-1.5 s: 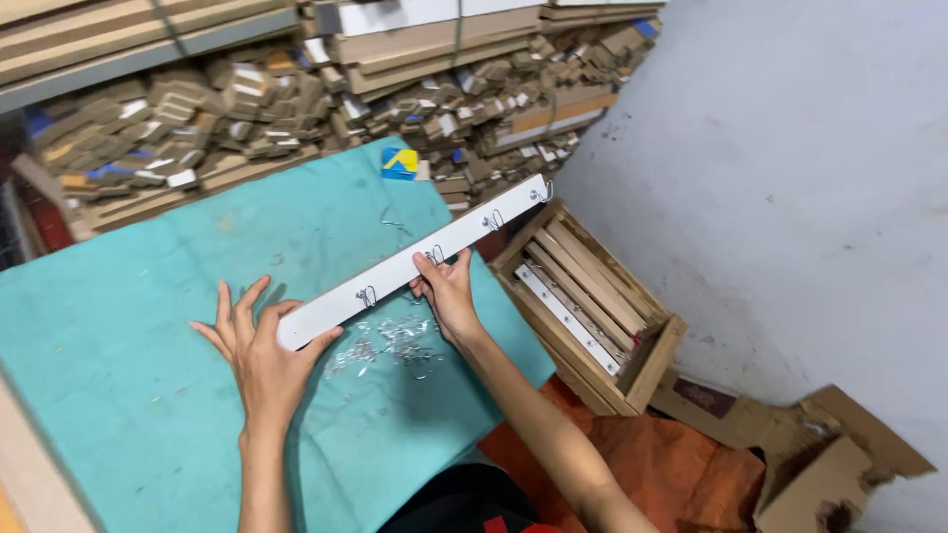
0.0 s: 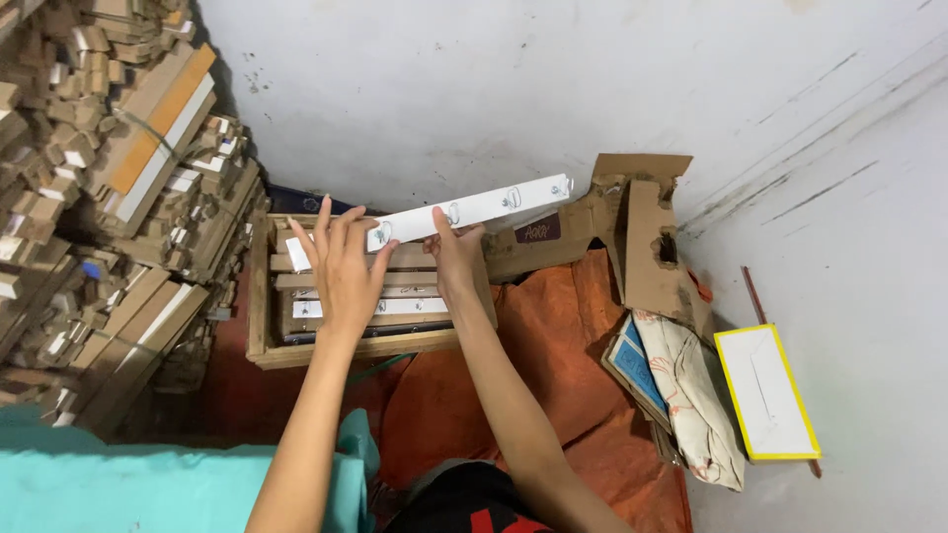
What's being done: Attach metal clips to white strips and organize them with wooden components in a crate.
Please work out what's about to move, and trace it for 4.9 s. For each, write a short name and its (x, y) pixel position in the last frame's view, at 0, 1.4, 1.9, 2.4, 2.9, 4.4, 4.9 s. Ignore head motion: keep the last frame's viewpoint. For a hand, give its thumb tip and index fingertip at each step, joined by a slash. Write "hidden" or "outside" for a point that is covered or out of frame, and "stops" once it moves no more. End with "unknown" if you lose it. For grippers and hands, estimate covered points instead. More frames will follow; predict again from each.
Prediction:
white wooden strip with hooks: (430, 221) (413, 237) (395, 268) (392, 276) (397, 269) outside outside
left hand: (395, 242)/(375, 230) (374, 250)/(342, 235) (365, 269)/(342, 265) (360, 269)/(342, 276) (359, 272)/(344, 268) outside outside
right hand: (433, 207)/(459, 216) (413, 226)/(433, 232) (402, 258)/(424, 264) (400, 269)/(431, 280) (407, 259)/(430, 266) outside outside

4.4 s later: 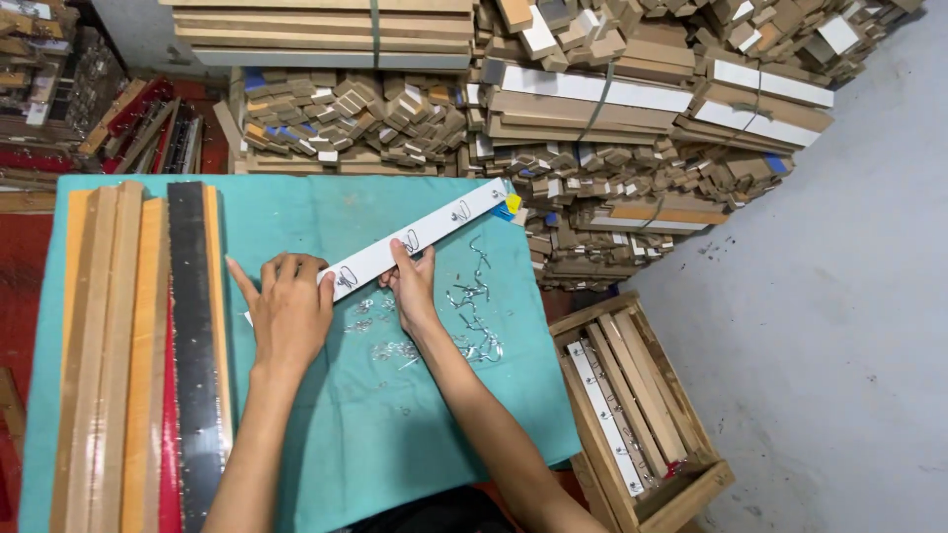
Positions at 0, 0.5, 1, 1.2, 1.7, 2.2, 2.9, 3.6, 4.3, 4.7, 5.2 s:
white wooden strip with hooks: (379, 256) (377, 241) (374, 240) (372, 240) (373, 239) (377, 243) (356, 247) stops
left hand: (330, 280)/(324, 271) (313, 298)/(290, 280) (305, 300)/(281, 274) (302, 301)/(280, 274) (304, 304)/(282, 280) (297, 303)/(274, 286) (273, 326)/(255, 293) (277, 327)/(253, 297) (277, 327)/(253, 297) (275, 326)/(255, 298) (248, 316)/(253, 296)
right hand: (396, 239)/(409, 242) (371, 235)/(385, 237) (371, 234)/(386, 238) (369, 235)/(384, 240) (409, 247)/(406, 257) (471, 239)/(471, 242) (282, 305)/(283, 296) (276, 310)/(284, 319) (276, 303)/(278, 319) (271, 310)/(285, 319) (266, 321)/(280, 328)

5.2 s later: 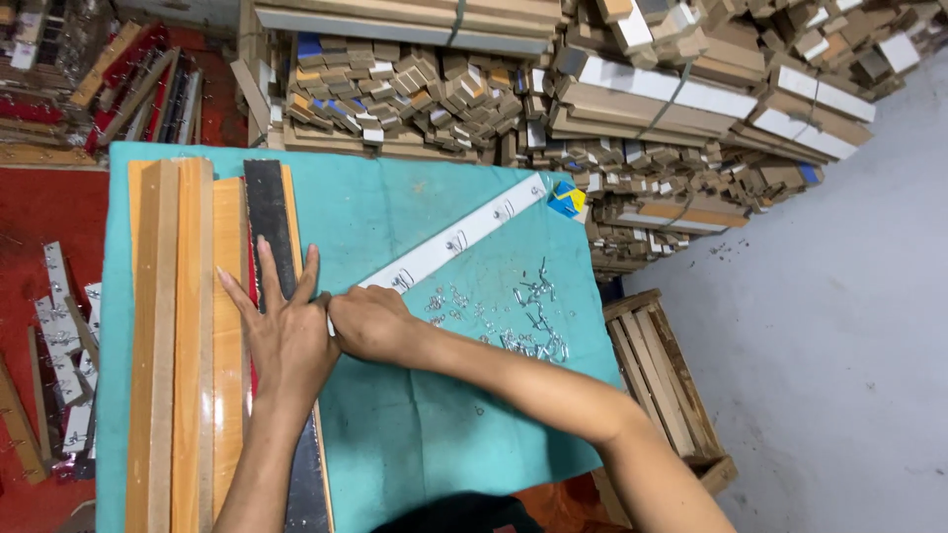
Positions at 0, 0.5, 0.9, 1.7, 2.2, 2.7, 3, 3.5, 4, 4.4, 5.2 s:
white wooden strip with hooks: (437, 250) (439, 252) (442, 251) (364, 266) (361, 267) (323, 259) (315, 264) (325, 260) (315, 265) stops
metal wire hook: (347, 314) (342, 314) (342, 314) (235, 306) (233, 328) (177, 303) (180, 311) (172, 310) stops
left hand: (329, 319)/(331, 297) (345, 335)/(332, 292) (348, 337)/(334, 278) (367, 298)/(352, 219) (354, 280)/(341, 263) (357, 270)/(349, 244) (408, 272)/(405, 241) (415, 257)/(415, 242) (424, 270)/(416, 253) stops
right hand: (343, 324)/(355, 330) (381, 309)/(386, 301) (439, 264)/(425, 244) (362, 281)/(361, 241) (402, 281)/(408, 243) (416, 261)/(413, 241) (424, 263)/(421, 239) (483, 288)/(480, 283) (475, 295)/(475, 298) (466, 299)/(468, 296) (482, 273)/(485, 270)

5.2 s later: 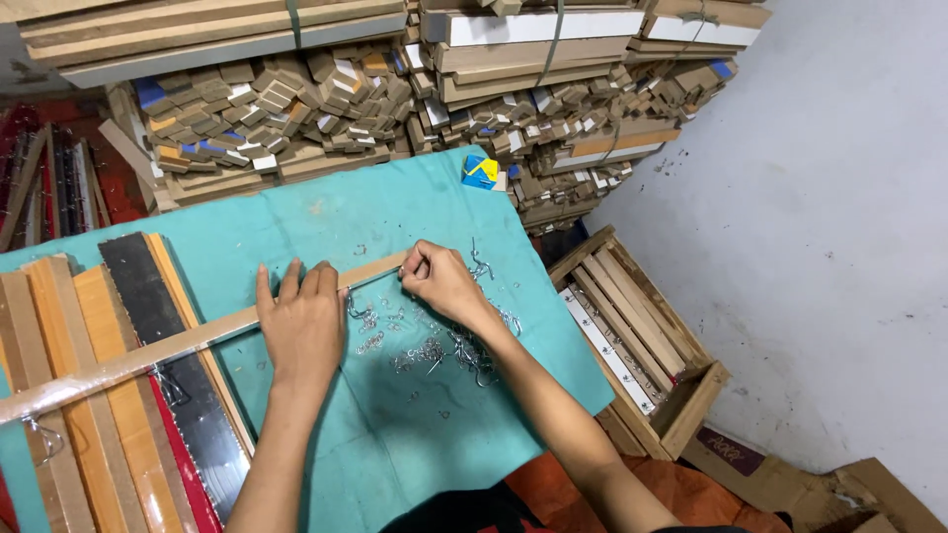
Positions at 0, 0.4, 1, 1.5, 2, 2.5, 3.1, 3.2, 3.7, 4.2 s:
white wooden strip with hooks: (212, 332) (198, 338) (191, 337) stops
small metal screw eye: (403, 271) (392, 262) (380, 261) (377, 264) (378, 263) (379, 262) hidden hidden hidden hidden
right hand: (404, 281)/(407, 276) (396, 271)/(390, 266) (380, 263)/(376, 261) (379, 264)/(380, 268) (376, 262)/(383, 268) (380, 267)/(366, 253) (377, 263)/(378, 264) stops

